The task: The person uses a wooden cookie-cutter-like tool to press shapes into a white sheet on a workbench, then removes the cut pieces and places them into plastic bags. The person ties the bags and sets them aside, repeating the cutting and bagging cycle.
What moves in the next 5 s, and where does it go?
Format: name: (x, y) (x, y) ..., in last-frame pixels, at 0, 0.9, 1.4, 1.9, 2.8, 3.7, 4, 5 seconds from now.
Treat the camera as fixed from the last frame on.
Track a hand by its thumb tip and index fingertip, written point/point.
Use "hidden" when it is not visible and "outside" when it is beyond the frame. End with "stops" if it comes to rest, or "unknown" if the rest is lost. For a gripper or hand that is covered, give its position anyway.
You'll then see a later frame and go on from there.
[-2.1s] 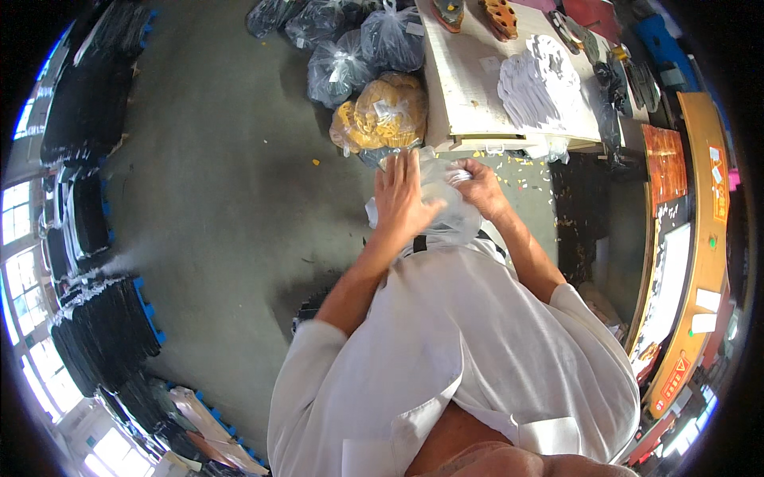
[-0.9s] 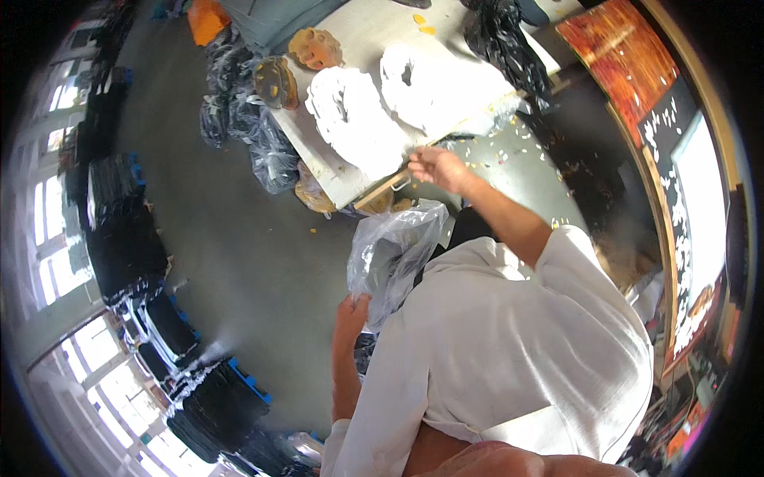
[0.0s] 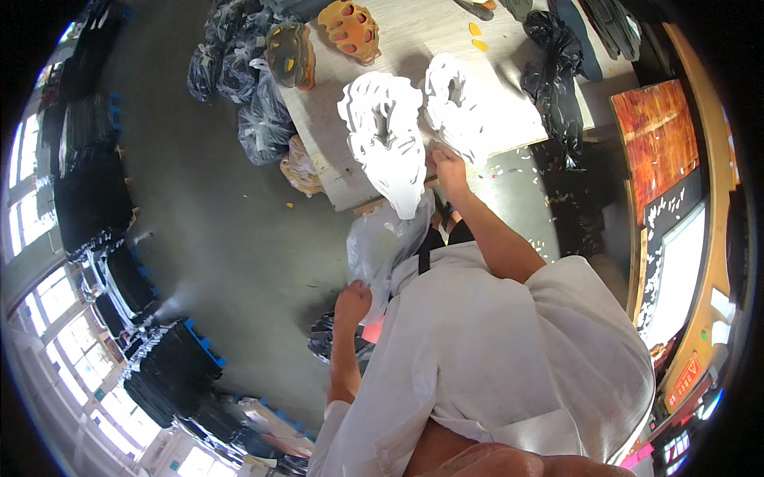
clear plastic bag: (384, 248) (332, 288) (360, 385) (402, 237) (371, 144) (408, 164) (405, 141) (408, 142)
left hand: (366, 285)/(362, 285) (363, 345)/(355, 333) (351, 429)/(352, 420) (365, 207)/(366, 202) (333, 99)/(345, 102) (348, 166)/(363, 163) (343, 116)/(351, 120) (328, 136)/(341, 140)
right hand: (434, 154)/(428, 151) (401, 234)/(410, 240) (360, 332)/(351, 332) (442, 128)/(399, 107) (446, 93)/(446, 98) (448, 161)/(440, 160) (446, 153)/(441, 151) (453, 164)/(455, 162)

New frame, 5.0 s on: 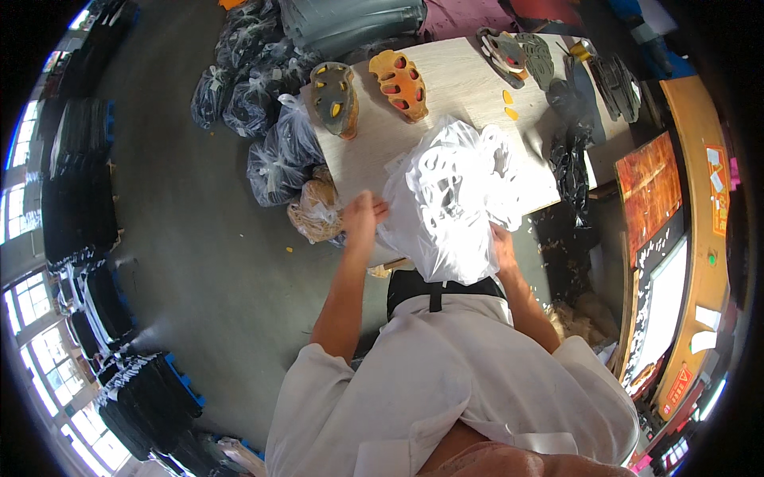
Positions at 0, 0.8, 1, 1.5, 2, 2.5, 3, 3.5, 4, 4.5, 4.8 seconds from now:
clear plastic bag: (442, 203) (421, 213) (404, 222) (411, 228) (432, 228) (402, 194) (405, 210) (401, 216) (407, 281) (396, 291) (415, 245)
stack of white cut shoe uppers: (444, 197) (429, 210) (416, 214) (413, 225) (431, 250) (401, 195) (402, 240) (399, 228) (410, 290) (378, 305) (390, 275)
left hand: (368, 191)/(377, 195) (391, 195)/(412, 197) (385, 193)/(407, 195) (387, 198)/(410, 198) (386, 208)/(411, 199) (332, 187)/(372, 158) (388, 202)/(378, 181) (366, 294)/(350, 285) (340, 396)/(294, 363) (308, 407)/(268, 328) (376, 345)/(297, 274)
right hand: (479, 224)/(478, 221) (448, 191)/(437, 203) (436, 191)/(437, 200) (453, 188)/(439, 194) (438, 206)/(427, 203) (433, 212)/(415, 192) (451, 175)/(433, 156) (441, 103)/(417, 90) (463, 74)/(430, 66) (537, 120)/(516, 119) (559, 163)/(540, 147)

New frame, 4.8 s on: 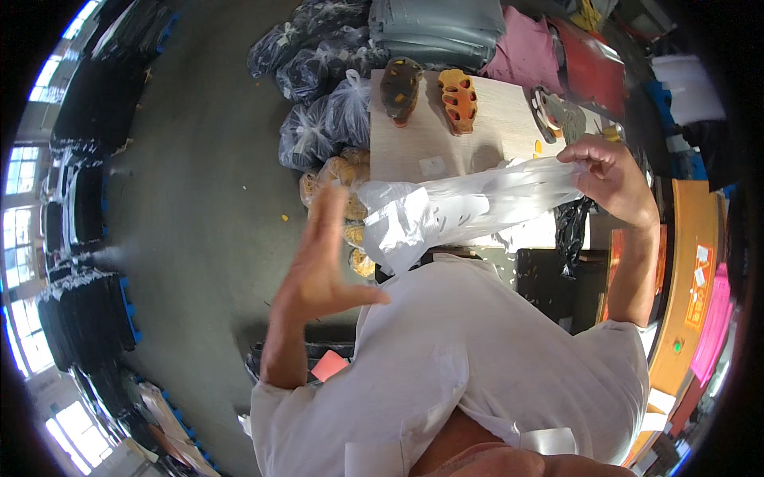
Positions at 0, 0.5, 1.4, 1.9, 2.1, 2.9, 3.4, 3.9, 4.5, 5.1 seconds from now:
clear plastic bag: (448, 209) (439, 186) (418, 215) (451, 218) (441, 211) (432, 211) (436, 215) (440, 218) (425, 212) (422, 211)
stack of white cut shoe uppers: (424, 221) (415, 239) (436, 216) stops
left hand: (383, 288)/(342, 191) (437, 206)/(444, 192) (422, 172)/(431, 168) (444, 218)/(454, 203) (445, 216)/(449, 204) (431, 227)/(433, 210) (411, 198)/(412, 205) (438, 166)/(434, 160) (428, 280)/(426, 284) (410, 265)/(410, 272)
right hand: (577, 177)/(566, 162) (439, 239)/(431, 230) (462, 219)/(430, 197) (429, 168)/(423, 164) (441, 153)/(440, 156) (467, 149)/(465, 149) (465, 129)/(466, 132) (457, 167)/(452, 153) (463, 121)/(455, 116) (470, 123)/(458, 121)

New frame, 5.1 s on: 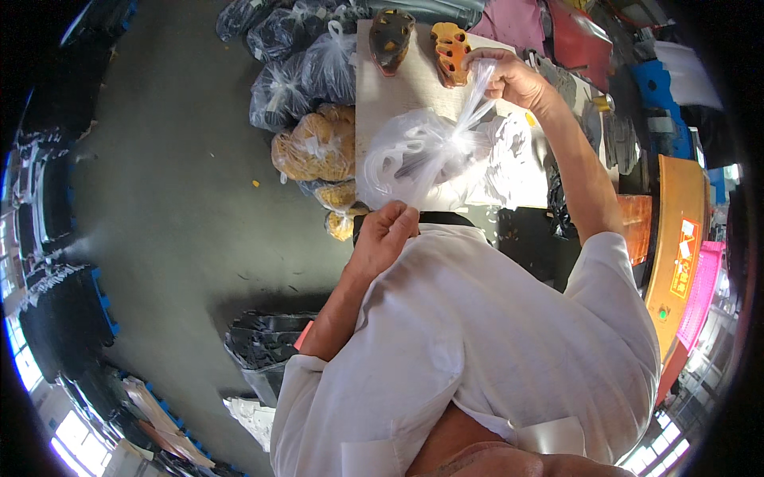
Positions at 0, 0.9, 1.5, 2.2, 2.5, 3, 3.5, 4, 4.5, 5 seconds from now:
clear plastic bag: (424, 157) (444, 179) (437, 172) (435, 169) (433, 162) (431, 164) (429, 163) (435, 162) (432, 155) (462, 167)
left hand: (411, 217)/(410, 226) (459, 119)/(466, 101) (439, 129)/(440, 120) (432, 109)/(424, 113) (428, 112)/(421, 113) (415, 131)/(409, 131) (408, 155)/(401, 144) (410, 149)/(397, 149) (390, 122)/(393, 132) (439, 119)/(432, 122)
right hand: (476, 68)/(462, 66) (484, 141)/(456, 112) (481, 118)/(473, 100) (451, 120)/(441, 115) (467, 109)/(463, 108) (499, 129)/(471, 113) (485, 143)/(489, 146) (493, 146)/(512, 149) (508, 151)/(518, 146) (457, 121)/(453, 112)

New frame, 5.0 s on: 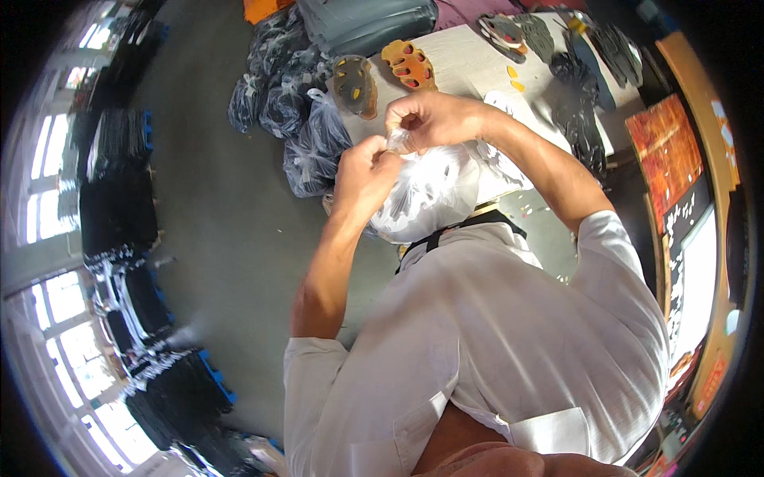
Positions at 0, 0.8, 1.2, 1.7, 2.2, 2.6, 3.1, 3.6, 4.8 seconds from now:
clear plastic bag: (424, 188) (430, 187) (403, 161) (385, 145) stops
stack of white cut shoe uppers: (424, 194) (432, 190) (402, 168) (384, 150) stops
left hand: (392, 155)/(392, 159) (406, 175)/(407, 200) (295, 103)/(316, 110) (311, 123)/(312, 125) (476, 194)/(477, 193) (584, 51)/(578, 50) unknown
right hand: (404, 150)/(398, 144) (450, 204)/(449, 196) (432, 165)/(410, 172) (418, 160)/(415, 162) (540, 166)/(535, 166) (550, 160)/(543, 156) (611, 158)/(605, 157) (605, 154)/(599, 154) (686, 242)/(678, 224)

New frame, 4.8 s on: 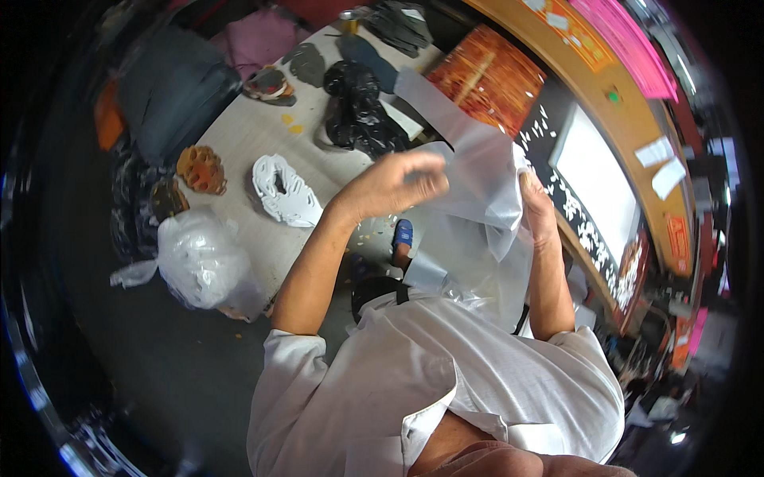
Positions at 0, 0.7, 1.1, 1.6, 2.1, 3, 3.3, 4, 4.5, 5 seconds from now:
clear plastic bag: (477, 197) (509, 222) (511, 206) (439, 235) (435, 254) (421, 235) (415, 241) (337, 113) (348, 155) (307, 167)
left hand: (435, 178)/(430, 152) (479, 203)/(478, 188) (478, 213)/(473, 213) (475, 227)/(466, 232) (354, 275)/(372, 278) (381, 240)/(386, 235) (381, 248)/(384, 230) (325, 207)/(306, 194) (348, 173)/(341, 162) (309, 187)/(286, 169)
right hand: (522, 175)/(505, 162) (550, 181)/(535, 172) (538, 163)/(525, 153) (473, 239)/(469, 241) (482, 192)/(483, 195) (458, 195)/(450, 192) (430, 218)/(403, 191) (369, 108)/(370, 103) (360, 147)/(347, 142) (337, 165)/(319, 153)

